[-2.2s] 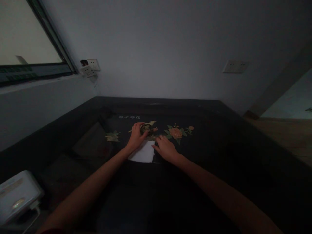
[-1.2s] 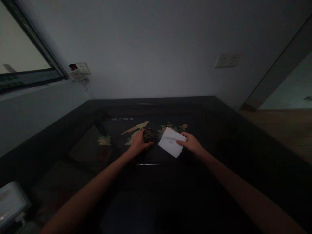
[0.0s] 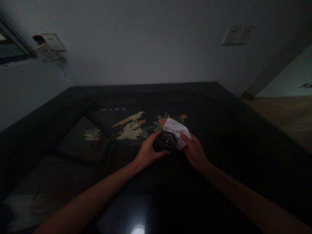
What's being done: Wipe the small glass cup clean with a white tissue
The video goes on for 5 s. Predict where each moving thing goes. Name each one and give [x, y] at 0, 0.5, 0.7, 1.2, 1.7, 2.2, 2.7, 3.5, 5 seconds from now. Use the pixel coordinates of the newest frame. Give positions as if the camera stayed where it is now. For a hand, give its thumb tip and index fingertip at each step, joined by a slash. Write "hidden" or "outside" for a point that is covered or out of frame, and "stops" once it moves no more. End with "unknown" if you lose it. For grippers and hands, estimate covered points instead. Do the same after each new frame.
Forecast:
small glass cup: [166, 141] [163, 134] [161, 135] [160, 134] [161, 134] [161, 134] [162, 136] [163, 138] [164, 139]
white tissue: [177, 132] [176, 132] [175, 132] [182, 124] [169, 140] [169, 140] [166, 145] [167, 146] [163, 149]
left hand: [170, 153]/[164, 131] [160, 139]/[160, 127] [157, 134]/[161, 128] [154, 131]/[163, 129] [156, 132]/[162, 129] [156, 133]/[161, 131] [158, 135]/[163, 130] stops
right hand: [180, 133]/[176, 131] [177, 134]/[171, 133] [177, 135]/[171, 135] [187, 131]/[181, 131] [170, 150]/[162, 144] [171, 150]/[162, 143] [164, 157]/[157, 147] [165, 157]/[160, 146] [155, 166]/[155, 143]

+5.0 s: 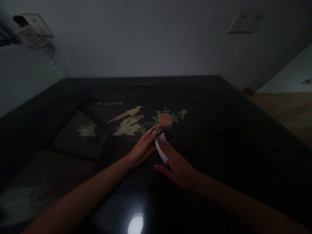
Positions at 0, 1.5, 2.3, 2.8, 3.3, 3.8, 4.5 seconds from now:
white tissue: [162, 147] [165, 141] [164, 144] [165, 141] [163, 146] [165, 142] [164, 145]
right hand: [154, 165]/[154, 140] [166, 157]/[159, 143] [161, 159]/[154, 143] [165, 156]/[157, 144] [160, 163]/[154, 143] [167, 154]/[159, 144] [164, 161]/[155, 145]

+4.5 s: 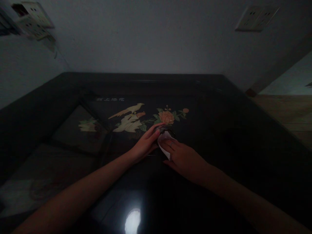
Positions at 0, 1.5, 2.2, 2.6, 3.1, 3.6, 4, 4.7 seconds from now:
right hand: [165, 159]/[157, 143] [173, 150]/[161, 140] [163, 156]/[154, 140] [171, 148]/[160, 142] [168, 152]/[154, 140] [170, 148]/[161, 142] stops

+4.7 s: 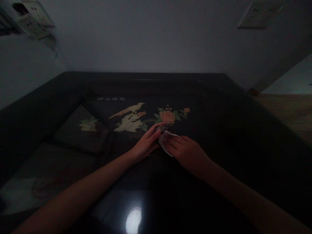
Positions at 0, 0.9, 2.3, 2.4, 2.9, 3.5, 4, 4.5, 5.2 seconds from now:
small glass cup: [166, 133] [166, 130] [163, 128] [162, 128] [165, 129] stops
white tissue: [168, 142] [175, 137] [172, 133] [170, 131] [170, 135] [172, 134] [170, 137] stops
left hand: [162, 130]/[166, 124] [168, 143]/[166, 121] [159, 129]/[167, 132] [157, 128]/[168, 130] [161, 131]/[167, 129] [160, 128]/[167, 127] stops
right hand: [170, 148]/[161, 142] [171, 140]/[162, 139] [176, 142]/[164, 137] [175, 142]/[164, 136] [167, 150]/[161, 136] [174, 143]/[164, 135] [167, 149]/[158, 137] [171, 147]/[158, 137] [169, 148]/[158, 133]

